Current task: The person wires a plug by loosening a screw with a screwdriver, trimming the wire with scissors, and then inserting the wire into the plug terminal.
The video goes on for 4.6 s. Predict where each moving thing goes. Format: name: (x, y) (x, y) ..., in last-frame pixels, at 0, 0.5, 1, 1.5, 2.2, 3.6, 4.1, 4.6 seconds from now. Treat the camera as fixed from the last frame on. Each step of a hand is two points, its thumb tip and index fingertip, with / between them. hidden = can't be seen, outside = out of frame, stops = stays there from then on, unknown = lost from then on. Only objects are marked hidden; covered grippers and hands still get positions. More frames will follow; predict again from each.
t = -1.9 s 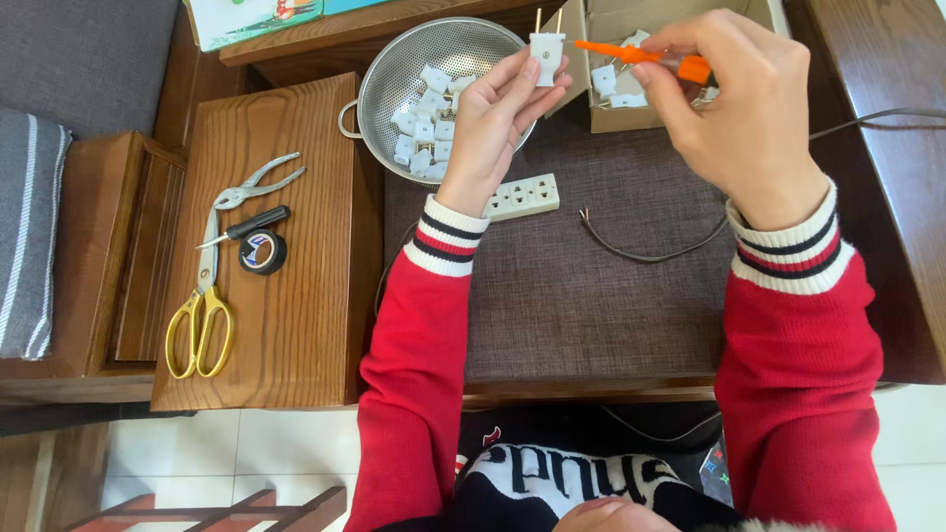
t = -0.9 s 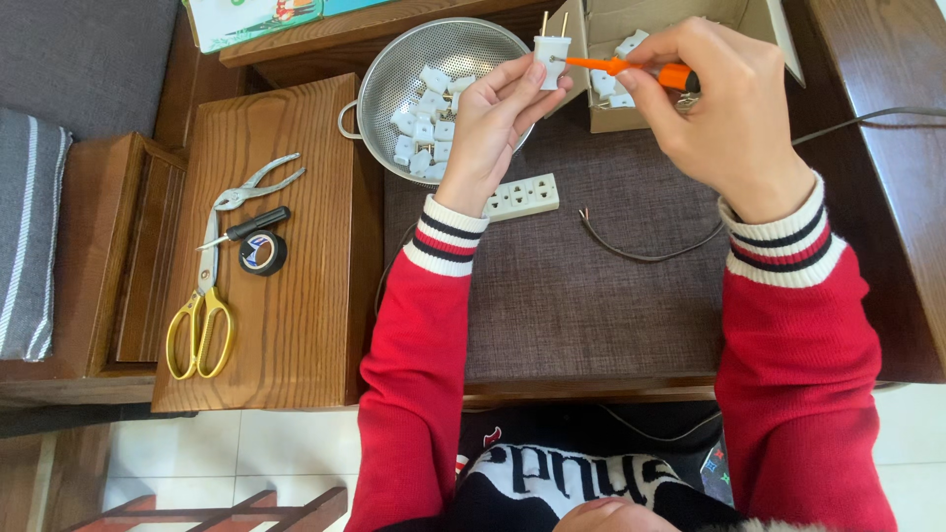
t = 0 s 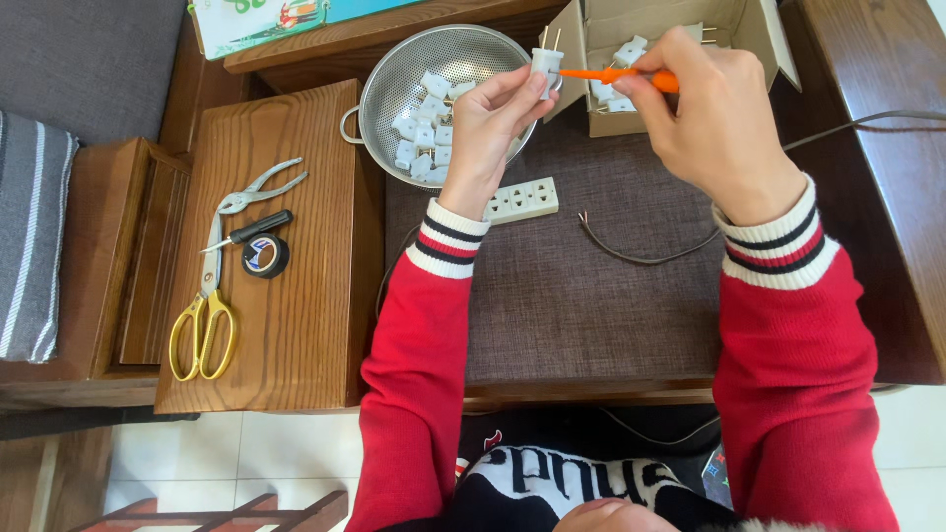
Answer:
orange screwdriver: (630, 77) (628, 81) (637, 80) (650, 83) (659, 95) (658, 134) stops
white plug body: (545, 69) (550, 71) (564, 79) (577, 89) (600, 121) (601, 180) (606, 174) (599, 169)
left hand: (543, 82)/(542, 67) (544, 80)/(547, 69) (557, 89)/(561, 78) (568, 96)/(576, 88) (595, 126)/(605, 119) (598, 184)/(607, 179) (609, 181)/(614, 163) (599, 174)/(606, 162)
right hand: (622, 76)/(649, 72) (629, 65)/(637, 75) (623, 83)/(643, 75) (653, 52)/(672, 53) (658, 56)/(678, 60) (644, 118)/(662, 111) (649, 117)/(664, 109) (659, 114)/(682, 126)

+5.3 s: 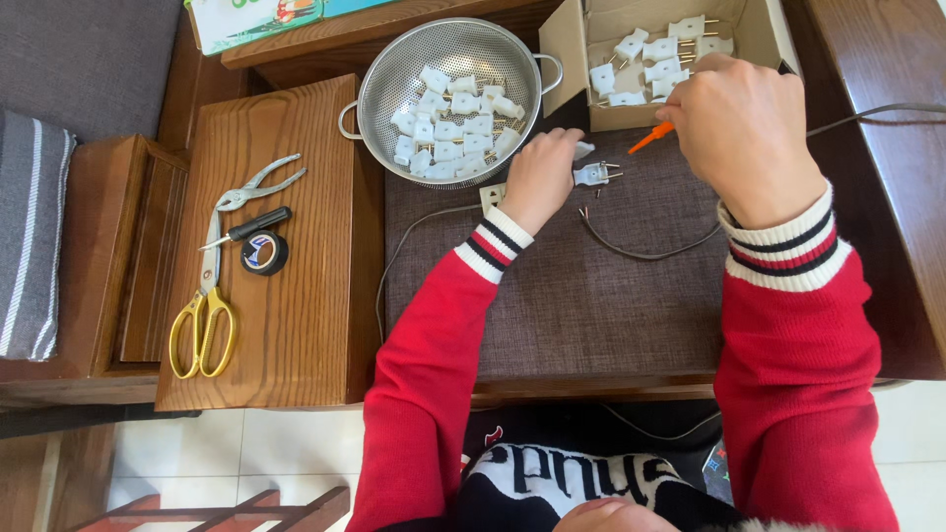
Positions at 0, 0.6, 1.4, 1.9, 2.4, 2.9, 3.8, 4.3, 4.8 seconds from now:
white plug cover: (582, 149) (573, 146) (559, 142) stops
left hand: (553, 160)/(577, 138) (592, 186)/(605, 163) (596, 184)/(600, 169) (592, 182)/(600, 171) (596, 185)/(596, 175) (592, 177)/(586, 173) (606, 178)/(604, 178) (605, 193)/(601, 179) (585, 196)/(596, 191)

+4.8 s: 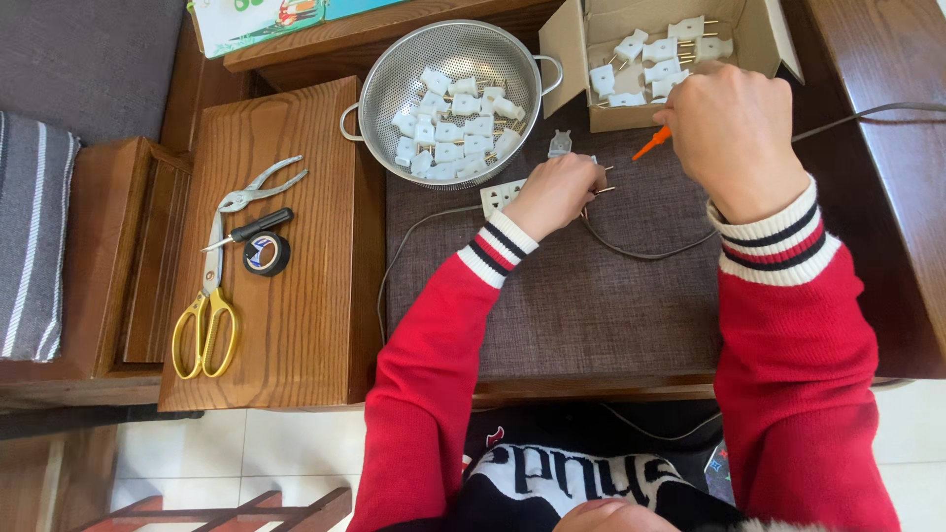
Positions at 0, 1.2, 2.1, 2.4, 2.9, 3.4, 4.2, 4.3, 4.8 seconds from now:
orange screwdriver: (665, 132) (670, 217) (670, 217) (670, 217) (670, 217) (669, 229) (723, 156) (699, 147) (699, 147)
left hand: (585, 197)/(596, 191) (594, 194)/(595, 191) (600, 195)/(620, 174) (613, 196)/(623, 194) (610, 191)/(601, 190) (599, 192)/(599, 182) (593, 191)/(591, 187) (592, 193)/(589, 189) (584, 190)/(582, 188)
right hand: (660, 116)/(692, 123) (659, 132)/(686, 113) (645, 133)/(687, 122) (643, 133)/(685, 127) (639, 141)/(672, 132) (645, 195)/(654, 183) (642, 146)/(644, 144) (626, 155)/(628, 150) (606, 174)/(605, 168)

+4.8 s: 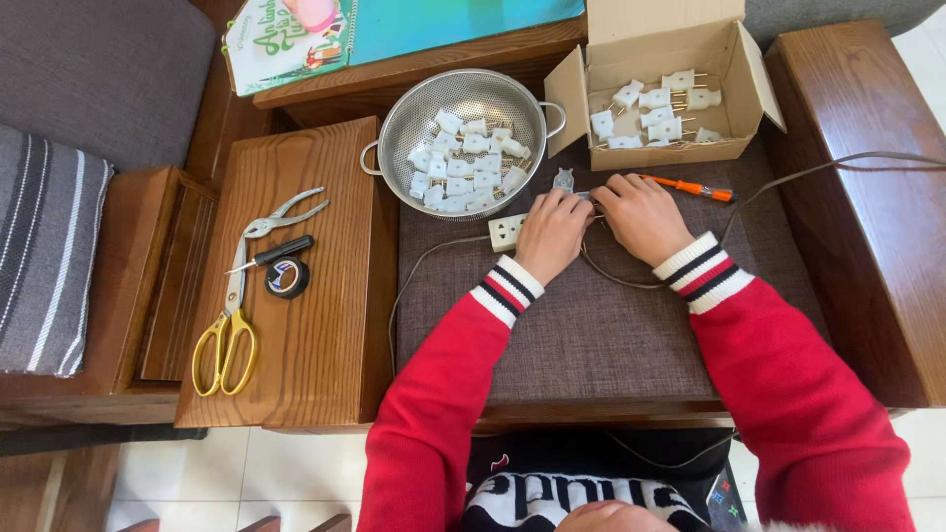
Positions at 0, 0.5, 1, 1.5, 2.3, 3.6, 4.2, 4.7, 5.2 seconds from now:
orange screwdriver: (686, 186) (686, 186) (686, 186) (686, 186) (686, 186) (674, 183) (638, 176) (632, 204) (623, 215)
left hand: (585, 222)/(583, 219) (588, 216)/(583, 215) (586, 213)/(584, 212) (589, 215)/(586, 210) (585, 207)/(586, 205) (549, 174)/(559, 166) (569, 184)/(575, 173) (568, 183)/(573, 166) (566, 181)/(566, 166)
right hand: (605, 207)/(605, 202) (603, 196)/(601, 194) (603, 201)/(604, 200) (604, 208)/(605, 202) (600, 198)/(603, 194) (673, 195)/(680, 181) (631, 179)/(624, 165) (615, 209)/(610, 197) (615, 222)/(613, 213)

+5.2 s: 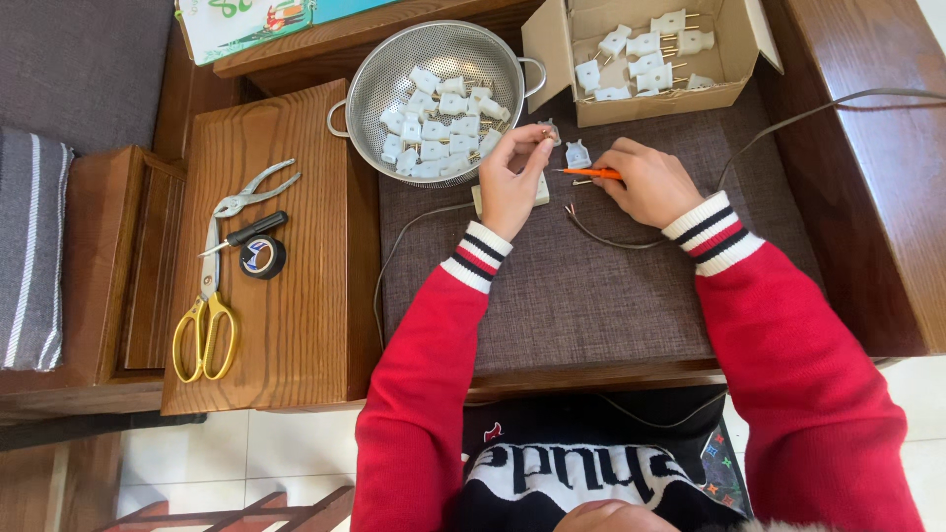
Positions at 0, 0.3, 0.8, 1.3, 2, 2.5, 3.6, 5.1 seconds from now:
orange screwdriver: (610, 174) (614, 159) (623, 144) (622, 141) (596, 157) (606, 143) (609, 142) (613, 142)
right hand: (603, 183)/(601, 173) (606, 170)/(605, 158) (615, 152)/(613, 144) (610, 146)/(609, 131) (600, 152)/(589, 142) (606, 143)/(604, 141) (605, 142)/(604, 133) (608, 143)/(607, 131)

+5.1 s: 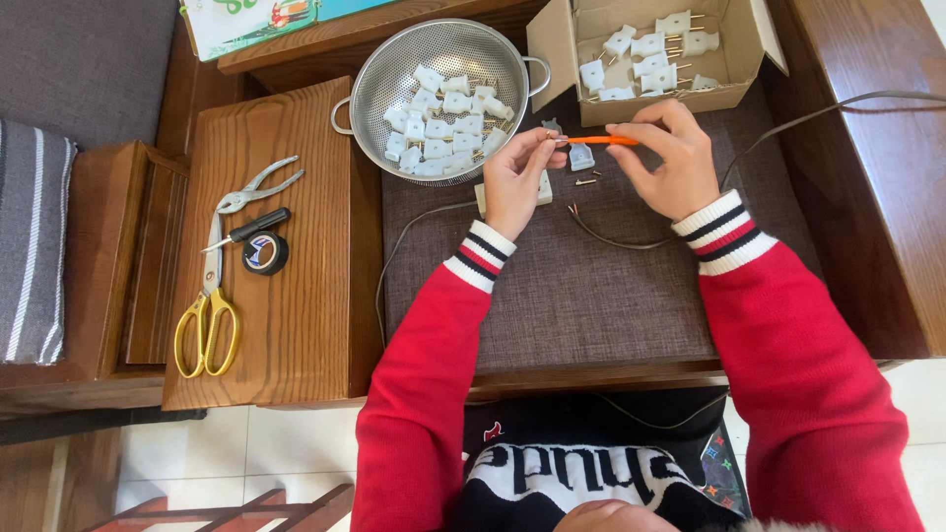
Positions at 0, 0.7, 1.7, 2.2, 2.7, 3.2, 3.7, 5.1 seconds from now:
orange screwdriver: (618, 140) (613, 146) (623, 141) (628, 134) (623, 144) (623, 141) (625, 140) (642, 156)
right hand: (612, 142)/(611, 130) (621, 133)/(619, 150) (631, 133)/(628, 114) (644, 128)/(644, 109) (643, 127)/(637, 119) (645, 128)/(634, 120) (642, 123)/(635, 122) (858, 478)/(754, 471)

